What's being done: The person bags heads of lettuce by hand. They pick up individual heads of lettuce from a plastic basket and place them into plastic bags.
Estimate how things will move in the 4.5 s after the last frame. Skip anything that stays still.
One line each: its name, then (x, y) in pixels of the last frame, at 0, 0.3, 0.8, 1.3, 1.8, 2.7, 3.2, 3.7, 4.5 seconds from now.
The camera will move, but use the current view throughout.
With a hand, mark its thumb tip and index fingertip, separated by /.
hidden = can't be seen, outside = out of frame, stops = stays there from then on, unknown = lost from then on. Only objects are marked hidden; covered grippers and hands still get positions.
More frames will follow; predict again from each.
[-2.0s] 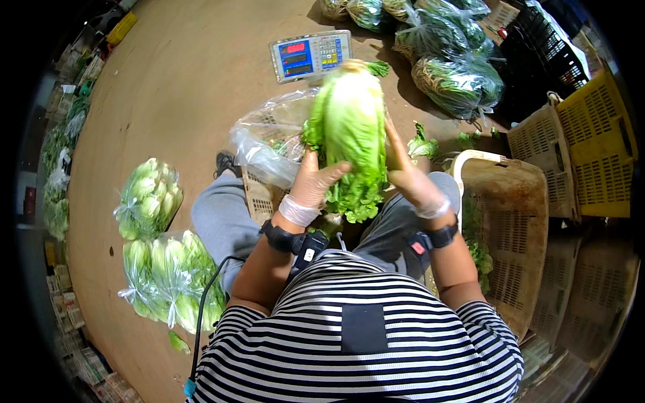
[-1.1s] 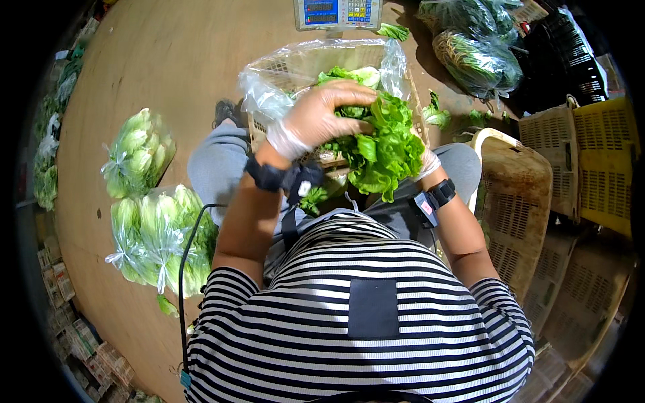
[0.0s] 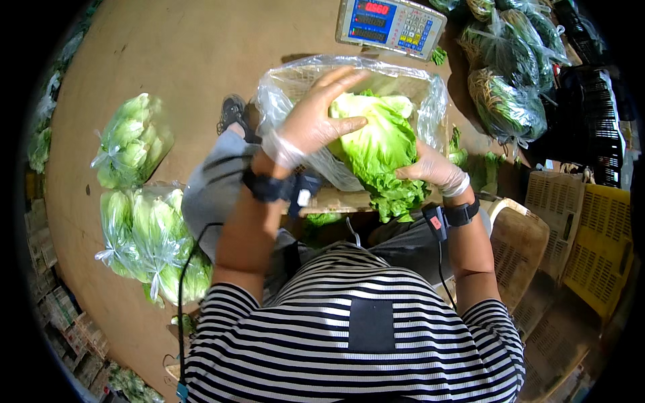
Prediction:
head of green lettuce: (379, 149) (383, 167) (357, 186) (331, 111) (351, 114) stops
head of green lettuce: hidden hidden hidden hidden hidden (455, 218) (511, 248) (469, 178) (157, 244)
lettuce leaf: hidden hidden (262, 65) (168, 369) hidden hidden hidden hidden hidden
lettuce leaf: hidden hidden hidden hidden hidden hidden hidden (488, 260) (169, 393)
left hand: (364, 123)/(358, 81) (358, 120)/(363, 112) (242, 111)/(259, 98) (184, 380)/(186, 375) (149, 310)/(136, 310) (365, 215)/(390, 201) (448, 224)/(446, 187) (434, 245)/(455, 198) (187, 269)/(182, 230)
right hand: (393, 173)/(386, 130) (424, 150)/(400, 136) (382, 195)/(372, 144) (339, 115)/(318, 89) (462, 123)/(465, 96) (433, 214)/(435, 197) (508, 269)/(523, 263) (479, 276)/(498, 263) (230, 363)/(198, 350)

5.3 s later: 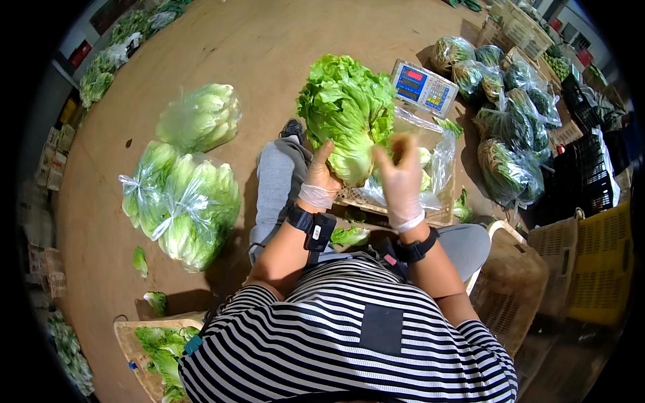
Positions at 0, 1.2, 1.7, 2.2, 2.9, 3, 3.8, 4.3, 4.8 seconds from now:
head of green lettuce: (346, 116) (284, 108) (304, 102) (269, 105) (310, 112) (319, 130) (394, 143) (387, 158) (375, 179)
open clear plastic bag: (423, 161) (423, 161) (423, 161) (423, 161) (423, 161) (423, 161) (379, 159) (377, 153) (377, 149)
lettuce leaf: hidden (301, 117) (228, 205) hidden hidden hidden hidden hidden hidden
left hand: (327, 142)/(345, 129) (272, 154)/(293, 118) (281, 152)/(302, 132) (264, 150)/(284, 126) (316, 154)/(313, 136) (302, 152)/(300, 139) (342, 200)/(349, 183) (345, 187)/(344, 188) (362, 192)/(365, 189)
right hand: (382, 144)/(402, 135) (321, 157)/(332, 146) (297, 205)/(295, 199) (281, 159)/(313, 87) (338, 181)/(351, 134) (362, 181)/(368, 128) (415, 160)/(407, 122) (397, 159)/(385, 139) (356, 200)/(342, 180)

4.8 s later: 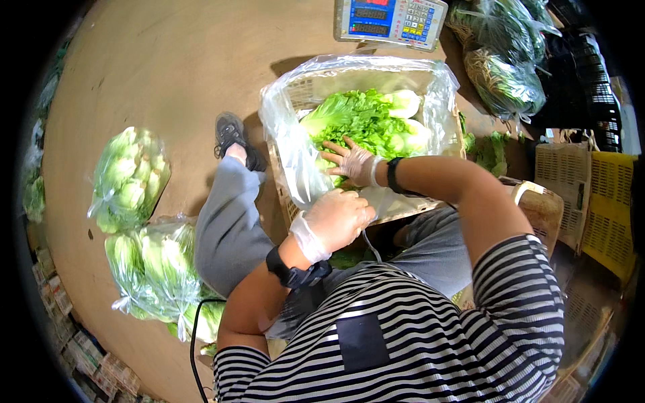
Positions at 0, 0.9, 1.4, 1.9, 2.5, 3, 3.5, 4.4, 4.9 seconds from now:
head of green lettuce: (358, 151) (334, 162) stops
head of green lettuce: hidden (477, 254) (478, 253) (547, 282) (215, 301) (189, 312) (232, 189) (195, 359) (192, 273)
open clear plastic bag: (355, 131) (372, 123) stops
lettuce leaf: hidden hidden hidden hidden hidden (199, 326) (198, 402) hidden hidden
lettuce leaf: hidden hidden hidden hidden hidden hidden hidden (218, 344) outside
left hand: (362, 222)/(364, 217) (373, 197)/(378, 161) (390, 215)/(393, 184) (503, 278)/(490, 259) (244, 341)/(230, 277) (284, 351)/(215, 337) (231, 377)/(222, 383) (281, 375)/(251, 356) outside/(208, 396)
right hand: (346, 188)/(319, 172) (481, 269)/(496, 246) (465, 269)/(477, 245) (552, 299)/(565, 291) (399, 310)/(391, 290) (271, 299)/(256, 231) (328, 195)/(256, 201) (305, 305)/(226, 283) (270, 253)/(211, 281)

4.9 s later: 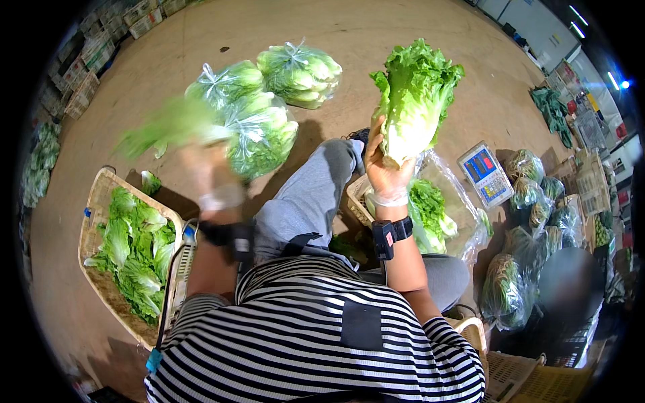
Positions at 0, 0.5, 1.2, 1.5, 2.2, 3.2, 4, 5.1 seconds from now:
head of green lettuce: (415, 101) (318, 82) (353, 80) (365, 91) (238, 119) (249, 107) (378, 200) (416, 192)
open clear plastic bag: (441, 207) (441, 207) (441, 207) (441, 207) (441, 207) (441, 207) (441, 207) (417, 197)
lettuce leaf: hidden hidden (295, 115) (218, 132) hidden hidden hidden hidden
left hand: (186, 139)/(194, 129) (243, 156)/(237, 133) (298, 144)/(265, 118) (236, 155)/(216, 138) (226, 151)/(257, 129) (226, 137)/(256, 121) (370, 167)/(381, 188) (406, 134)/(414, 140)
right hand: (417, 132)/(394, 111) (355, 122)/(322, 112) (349, 134)/(348, 117) (375, 132)/(349, 114) (270, 161)/(294, 114) (254, 167)/(274, 131) (388, 234)/(373, 199) (409, 187)/(418, 165)

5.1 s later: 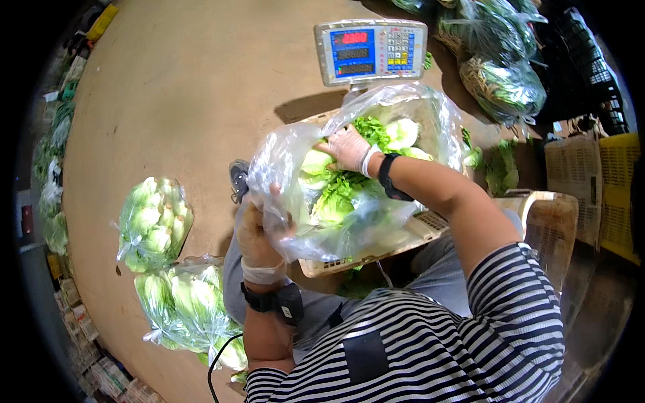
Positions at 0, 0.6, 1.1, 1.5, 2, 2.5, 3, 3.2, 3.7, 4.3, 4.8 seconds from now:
head of green lettuce: hidden hidden (478, 259) (468, 254) (551, 272) (331, 347) (235, 385) (235, 397) (235, 391) (236, 389) (232, 402)
open clear plastic bag: (353, 176) (355, 309) stops
lettuce leaf: hidden hidden hidden hidden hidden hidden hidden (267, 388) outside hidden hidden
left hand: (258, 204)/(272, 187) (375, 279)/(345, 219) (487, 291)/(480, 237) (508, 301)/(502, 244) (553, 329)/(565, 256) (306, 325)/(310, 283) (244, 389)/(229, 370) (244, 397)/(228, 382) (244, 399)/(227, 384) (244, 402)/(225, 381) outside/(230, 389)
right hand: (331, 165)/(308, 141) (558, 259)/(568, 252) (483, 262)/(490, 244) (466, 252)/(463, 234) (557, 287)/(570, 265) (436, 362)/(441, 332) outside (249, 389)/(234, 373) outside (217, 400)/(211, 391) (257, 398)/(233, 374)

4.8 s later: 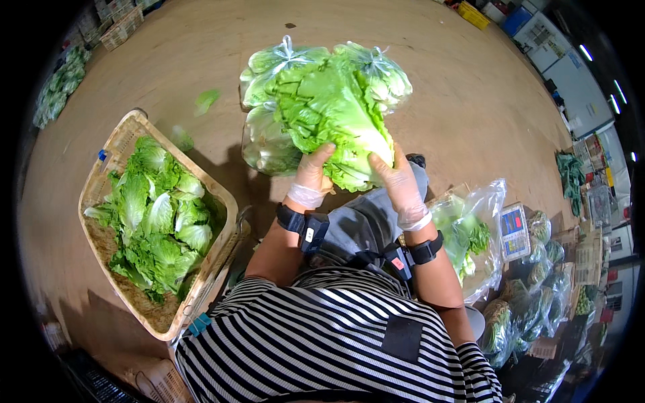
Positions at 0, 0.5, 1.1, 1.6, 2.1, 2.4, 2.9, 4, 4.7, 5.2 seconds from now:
head of green lettuce: (335, 123) (385, 107) (349, 109) (349, 113) (343, 114) (332, 116) (363, 108) (383, 123) hidden hidden
lettuce leaf: hidden hidden (373, 122) (386, 126) (421, 118) (433, 110) hidden hidden hidden hidden
left hand: (319, 143)/(330, 125) (340, 142)/(344, 117) (352, 141)/(363, 125) (352, 145)/(359, 128) (361, 150)/(362, 128) (340, 148)/(347, 129) (349, 146)/(343, 124) (351, 144)/(360, 136) (382, 106)/(388, 106) (488, 209)/(483, 207)
right hand: (366, 160)/(377, 141) (412, 145)/(392, 138) (373, 165)/(402, 138) (398, 154)/(397, 148) (423, 154)/(417, 147) (427, 142)/(416, 126) (392, 141)/(385, 130) (418, 147)/(395, 134) (484, 356)/(486, 350) (353, 364)/(371, 354)

